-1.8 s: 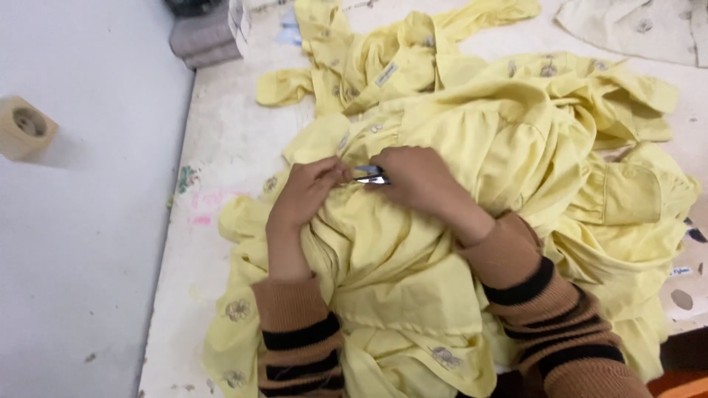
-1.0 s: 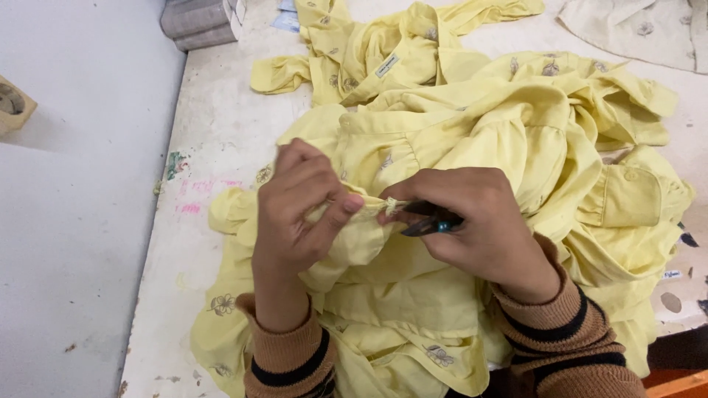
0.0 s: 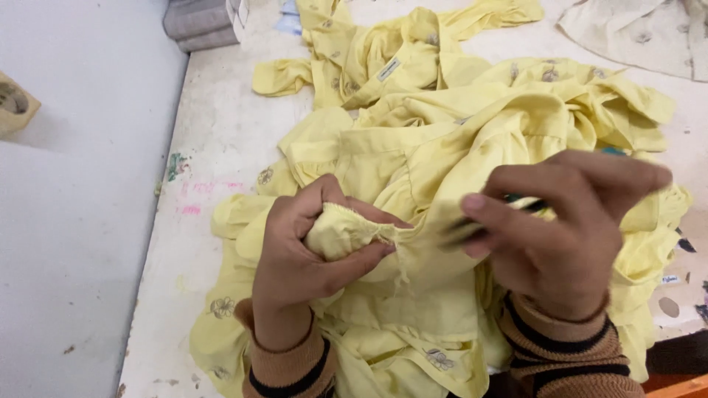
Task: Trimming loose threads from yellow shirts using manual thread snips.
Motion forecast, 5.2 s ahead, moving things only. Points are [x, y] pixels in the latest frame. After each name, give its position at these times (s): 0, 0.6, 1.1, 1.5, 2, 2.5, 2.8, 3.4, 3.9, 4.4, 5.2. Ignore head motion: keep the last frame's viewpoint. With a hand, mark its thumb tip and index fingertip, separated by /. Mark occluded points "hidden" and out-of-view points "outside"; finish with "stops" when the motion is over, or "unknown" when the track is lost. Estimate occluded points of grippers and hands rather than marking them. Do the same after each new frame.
black and teal thread snips: [518, 207] [508, 226] [478, 215] [529, 273] [464, 212] [469, 246] [503, 229] [440, 215] [475, 215] [491, 248] [479, 325]
yellow embroidered shirt: [431, 199] [427, 201] [425, 198] [429, 198] [422, 193] [421, 190] [428, 202] [434, 182] [428, 189] [433, 190] [432, 200]
left hand: [392, 246]/[361, 229] [404, 248]/[373, 212] [408, 250]/[379, 210] [422, 260]/[386, 227] [412, 254]/[374, 218] [418, 252]/[383, 213] [414, 264]/[369, 221] [421, 265]/[368, 223] [415, 259]/[366, 223] [343, 207]/[357, 215] [362, 260]/[360, 295]
right hand: [476, 237]/[466, 202] [459, 229]/[454, 211] [421, 229]/[437, 225] [453, 247]/[442, 255] [442, 206]/[417, 210] [406, 254]/[421, 214] [474, 253]/[477, 207] [443, 202]/[441, 201] [440, 240]/[434, 209] [413, 285]/[390, 231] [391, 274]/[388, 265]

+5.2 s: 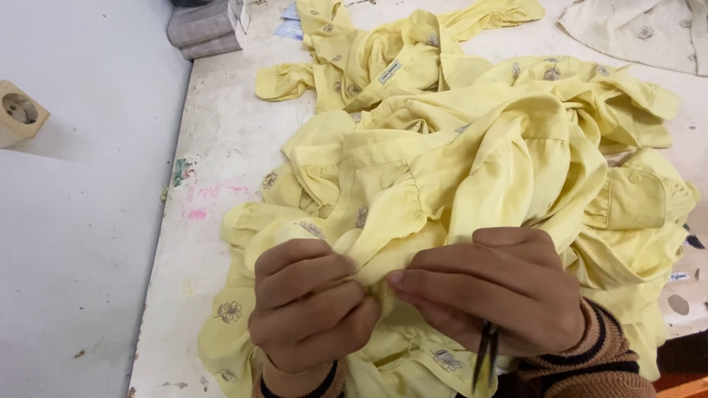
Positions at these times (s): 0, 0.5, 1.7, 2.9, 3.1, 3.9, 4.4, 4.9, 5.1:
black and teal thread snips: [488, 337] [524, 271] [486, 259] [573, 222] [559, 256] [503, 216] [621, 203] [527, 233] [496, 150]
yellow embroidered shirt: [437, 210] [428, 212] [426, 199] [437, 215] [431, 219] [418, 233] [425, 222] [435, 232] [416, 209]
left hand: [369, 272]/[367, 306] [355, 277]/[356, 303] [361, 270]/[363, 309] [386, 305]/[328, 263] [396, 305]/[337, 258] [285, 226]/[296, 233] [341, 200]/[353, 200] [392, 229]/[412, 220] [266, 186]/[259, 207]
right hand: [398, 286]/[395, 276] [456, 264]/[452, 265] [447, 306]/[429, 283] [508, 177]/[497, 188] [490, 203]/[523, 192] [440, 243]/[413, 206] [573, 169]/[556, 178] [456, 271]/[459, 194] [474, 164]/[466, 130]

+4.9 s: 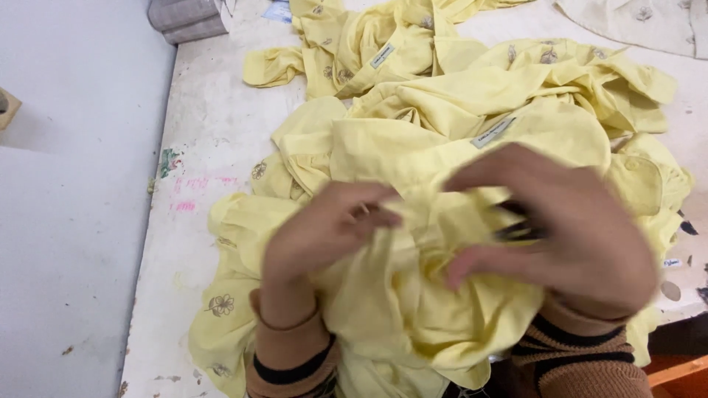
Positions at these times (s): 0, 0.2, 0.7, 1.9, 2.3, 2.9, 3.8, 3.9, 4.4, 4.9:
black and teal thread snips: [520, 221] [489, 136] [566, 107] [501, 227] [466, 184] [582, 95] [524, 217] [474, 253] [493, 267] [661, 148]
yellow embroidered shirt: [426, 221] [405, 198] [417, 186] [438, 178] [429, 175] [392, 185] [400, 191] [395, 192] [391, 194] [394, 203]
left hand: [383, 219]/[403, 209] [247, 177]/[240, 199] [304, 146]/[313, 140] [398, 249]/[378, 224] [393, 245]/[340, 240] [119, 217]/[81, 202] [366, 179]/[365, 201] [359, 181]/[365, 199] [367, 198]/[372, 214] [358, 199]/[340, 228]
right hand: [447, 262]/[450, 182] [466, 150]/[457, 115] [494, 108]/[512, 76] [436, 238]/[448, 207] [461, 203]/[453, 145] [495, 129]/[531, 75] [443, 194]/[453, 200] [398, 267]/[414, 239] [428, 261]/[416, 276] [619, 94]/[595, 127]

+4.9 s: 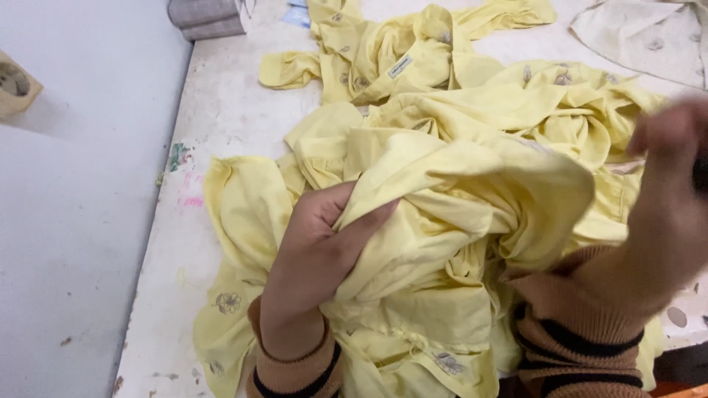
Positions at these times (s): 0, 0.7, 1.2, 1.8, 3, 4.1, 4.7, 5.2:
black and teal thread snips: [700, 174] [466, 305] [510, 201] [509, 283] hidden [490, 307] [479, 330] [455, 344]
yellow embroidered shirt: [431, 210] [424, 205] [429, 223] [430, 215] [417, 217] [398, 220] [416, 216] [419, 217]
left hand: [395, 203]/[375, 231] [399, 211]/[406, 223] [445, 266]/[413, 266] [391, 209]/[404, 191] [362, 180]/[378, 175] [382, 275]/[371, 191] [391, 219]/[366, 181] [401, 220]/[382, 187]
right hand: [661, 117]/[632, 148] [413, 260]/[417, 267] [459, 199]/[442, 188] [412, 295]/[412, 288] [466, 284]/[455, 290] [449, 297]/[435, 295] [405, 283]/[415, 264] [418, 326]/[397, 316]

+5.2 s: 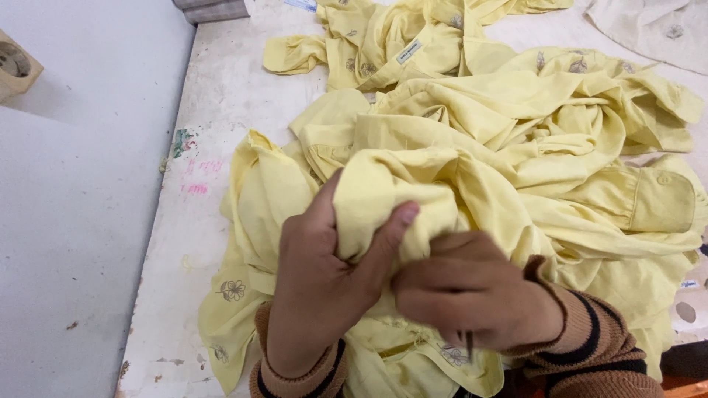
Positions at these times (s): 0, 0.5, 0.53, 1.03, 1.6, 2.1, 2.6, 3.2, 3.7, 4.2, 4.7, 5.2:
black and teal thread snips: [467, 335] [500, 267] [512, 276] [525, 282] [498, 272] [521, 305] [620, 358] [582, 258] [548, 283] [558, 294] [574, 327] [519, 358]
yellow embroidered shirt: [431, 205] [407, 197] [404, 198] [415, 208] [424, 212] [429, 209] [444, 212] [436, 212] [450, 212] [449, 213] [444, 213] [456, 215]
left hand: [413, 207]/[393, 173] [376, 182]/[373, 160] [371, 184]/[367, 160] [394, 215]/[379, 195] [405, 227]/[387, 208] [406, 218]/[389, 197] [432, 242]/[404, 212] [419, 246]/[393, 219] [425, 249]/[402, 219] [427, 248]/[405, 220] [432, 245]/[408, 226] [425, 235]/[397, 215]
right hand: [429, 316]/[406, 305] [456, 340]/[490, 309] [467, 356]/[482, 331] [475, 329]/[469, 283] [469, 273]/[450, 291] [504, 325]/[495, 271] outside [598, 347]/[558, 209] [501, 294]/[463, 298] [489, 287]/[469, 314] [501, 304]/[512, 287] [434, 346]/[461, 278]

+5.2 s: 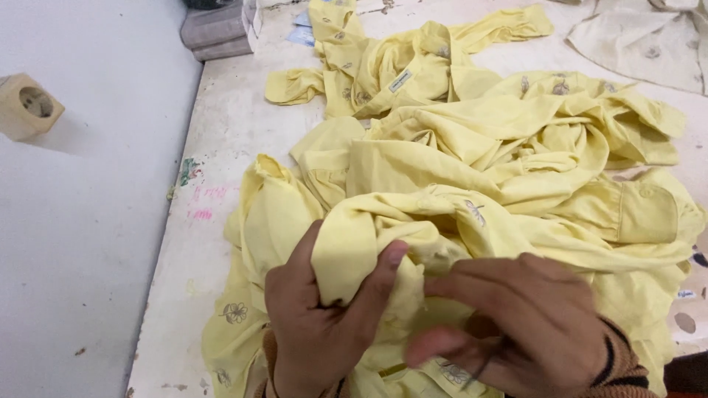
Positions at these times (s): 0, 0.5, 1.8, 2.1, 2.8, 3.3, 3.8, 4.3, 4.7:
black and teal thread snips: [487, 359] hidden [543, 380] [502, 371] [560, 177] [530, 292] [521, 295] [472, 210] [576, 201]
yellow embroidered shirt: [426, 232] [434, 228] [435, 230] [433, 232] [442, 231] [428, 237] [423, 241] [421, 240] [427, 221]
left hand: [399, 250]/[376, 233] [419, 249]/[394, 241] [395, 243]/[377, 216] [416, 257]/[399, 237] [399, 258]/[371, 245] [406, 268]/[377, 273] [411, 269]/[385, 272] [398, 386]/[338, 238] [407, 255]/[384, 237]
right hand: [413, 352]/[435, 289] [448, 352]/[431, 342] [468, 350]/[469, 340] [430, 322]/[431, 309] [517, 198]/[540, 204] [451, 303]/[451, 314] [441, 308]/[435, 318] [434, 234]/[434, 199] [515, 161]/[518, 163]

